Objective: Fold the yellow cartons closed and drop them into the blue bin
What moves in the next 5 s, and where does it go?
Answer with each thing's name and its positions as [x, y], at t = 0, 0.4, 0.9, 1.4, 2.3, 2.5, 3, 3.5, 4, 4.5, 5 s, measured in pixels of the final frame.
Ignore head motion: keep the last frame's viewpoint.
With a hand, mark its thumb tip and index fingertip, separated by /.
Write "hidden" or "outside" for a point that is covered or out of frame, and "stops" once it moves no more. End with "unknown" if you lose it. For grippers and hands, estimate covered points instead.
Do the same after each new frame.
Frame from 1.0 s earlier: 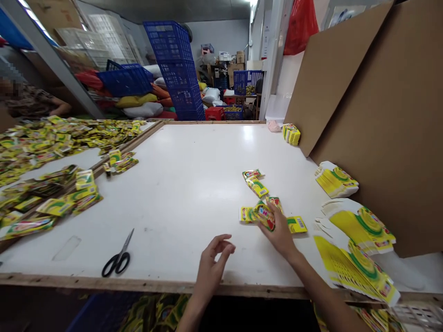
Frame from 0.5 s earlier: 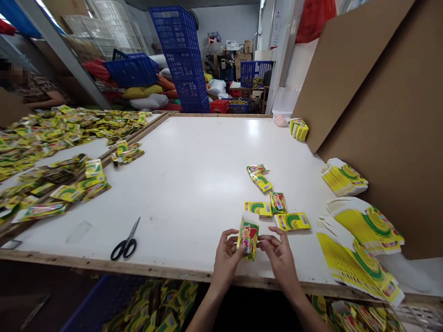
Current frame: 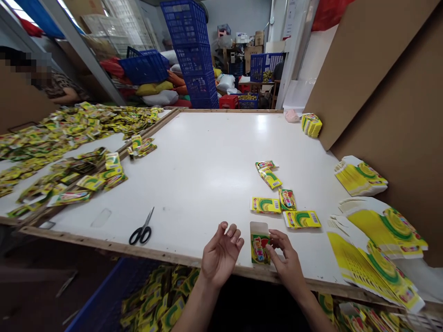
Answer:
yellow carton: [266, 205] [266, 205] [266, 205] [266, 205] [266, 205] [266, 205] [244, 218] [254, 249] [261, 249] stops
left hand: [224, 227]/[224, 230] [225, 230]/[220, 235] [249, 240]/[245, 234] [257, 245]/[259, 234] [261, 240]/[263, 239] [252, 242]/[256, 239] [216, 240]/[210, 225] [263, 248]/[254, 234] [261, 248]/[265, 242] [261, 241]/[265, 240] [263, 233]/[263, 234]
right hand: [269, 245]/[269, 231] [268, 249]/[267, 234] [268, 250]/[268, 235] [269, 238]/[264, 234] [266, 240]/[264, 242] [268, 239]/[263, 238] [244, 228]/[244, 211] [274, 251]/[276, 238] [270, 245]/[264, 243] [268, 243]/[264, 240] [269, 233]/[267, 237]

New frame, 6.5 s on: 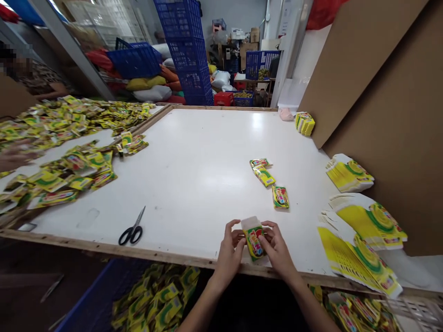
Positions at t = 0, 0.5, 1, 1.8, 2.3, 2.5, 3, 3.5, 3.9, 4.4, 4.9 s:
yellow carton: [254, 239] [267, 246] [269, 249] [262, 247] hidden hidden hidden hidden hidden hidden hidden
yellow carton: [280, 197] [280, 197] [280, 197] [280, 197] [259, 215] [256, 224] [264, 244] [265, 246] [265, 248] hidden hidden
yellow carton: [264, 176] [264, 176] [264, 176] [264, 176] [264, 176] [264, 176] [264, 176] [264, 176] [264, 176] [262, 177] [259, 243]
left hand: [249, 237]/[243, 221] [263, 242]/[266, 237] [267, 236]/[271, 235] [259, 236]/[262, 235] [229, 231]/[222, 221] [258, 227]/[248, 214] [262, 235]/[263, 225] [267, 233]/[267, 231] [266, 239]/[270, 236] [194, 239]/[195, 234] [256, 236]/[255, 225]
right hand: [261, 236]/[262, 225] [275, 242]/[272, 231] [274, 238]/[270, 234] [279, 226]/[276, 222] [258, 222]/[266, 207] [262, 237]/[266, 222] [272, 232]/[268, 230] [269, 234]/[268, 231] [272, 239]/[268, 239] [257, 182]/[263, 174] [268, 237]/[266, 230]

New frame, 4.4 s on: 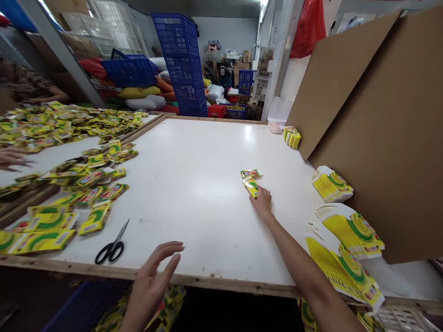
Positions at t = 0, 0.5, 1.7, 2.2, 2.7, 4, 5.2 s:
yellow carton: [252, 188] [247, 257] [245, 259] [229, 258] hidden hidden hidden
yellow carton: [250, 174] [250, 174] [250, 174] [250, 174] [247, 176] [247, 262] [242, 263]
left hand: [179, 255]/[181, 250] [245, 250]/[244, 238] [247, 240]/[247, 242] [227, 246]/[231, 243] [162, 271]/[165, 265] [246, 254]/[247, 240] [240, 253]/[243, 250]
right hand: [247, 193]/[253, 186] [257, 250]/[255, 243] [251, 240]/[249, 244] [251, 225]/[247, 225] [252, 174]/[254, 174] [256, 246]/[252, 237] [255, 254]/[251, 248]

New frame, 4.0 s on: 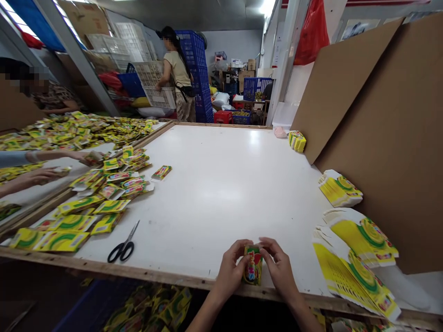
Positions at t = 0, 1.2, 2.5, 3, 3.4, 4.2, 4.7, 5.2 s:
pile of yellow cartons: [96, 203] [96, 203] [102, 211] [157, 205] [227, 206] [250, 213] stops
small bunch of yellow cartons: hidden hidden [121, 160] [121, 160] [121, 160] [151, 167] [165, 170] [192, 193]
left hand: [252, 256]/[253, 242] [246, 255]/[249, 252] [64, 212]/[56, 209] [136, 191]/[135, 191] [202, 190]/[199, 182] unknown
right hand: [262, 249]/[258, 240] [261, 257]/[257, 251] [96, 185]/[104, 174] [151, 182]/[153, 177] [214, 183]/[213, 177] [206, 165]/[205, 166] [212, 170]/[210, 169] [237, 167]/[237, 168]

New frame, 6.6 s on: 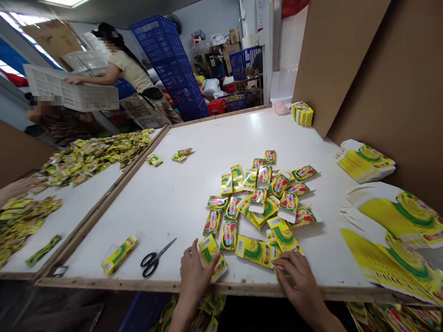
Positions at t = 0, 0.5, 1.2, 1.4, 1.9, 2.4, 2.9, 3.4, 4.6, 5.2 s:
yellow carton: [213, 257] [204, 258] [232, 271] [232, 273] [235, 274] [236, 273] [236, 274] [236, 273] [239, 270] [240, 276]
left hand: [215, 251]/[198, 239] [201, 268]/[200, 257] [228, 271]/[229, 266] [228, 271]/[225, 258] [230, 272]/[228, 254] [231, 272]/[229, 254] [233, 273]/[233, 258] [233, 272]/[233, 257] [231, 264]/[229, 252] [237, 264]/[238, 256]
right hand: [278, 268]/[272, 265] [243, 271]/[233, 265] [236, 272]/[234, 255] [241, 269]/[240, 252] [243, 269]/[241, 255] [242, 269]/[238, 260] [242, 268]/[237, 260] [242, 268]/[238, 258] [247, 258]/[244, 245] [242, 265]/[241, 258]

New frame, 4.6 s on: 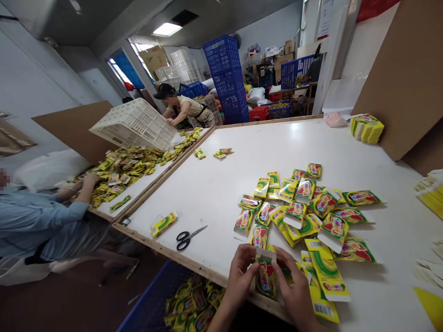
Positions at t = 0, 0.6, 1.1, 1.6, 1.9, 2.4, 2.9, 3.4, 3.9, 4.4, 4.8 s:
yellow carton: [287, 263] [287, 263] [287, 263] [285, 263] [277, 260] [278, 269] [275, 282] [275, 285] [278, 284] hidden hidden
left hand: [260, 264]/[257, 251] [265, 266]/[266, 259] [265, 262]/[269, 261] [206, 268]/[208, 259] [258, 272]/[252, 245] [280, 275]/[281, 260] [275, 271]/[278, 269] [275, 268]/[277, 265] [278, 269]/[280, 266] [213, 266]/[215, 265] [266, 248]/[259, 230]
right hand: [276, 265]/[274, 251] [270, 270]/[269, 262] [273, 268]/[269, 264] [285, 268]/[285, 254] [275, 273]/[277, 248] [289, 272]/[289, 261] [283, 272]/[277, 269] [282, 273]/[277, 269] [286, 272]/[281, 269] [313, 284]/[308, 279] [281, 280]/[275, 276]

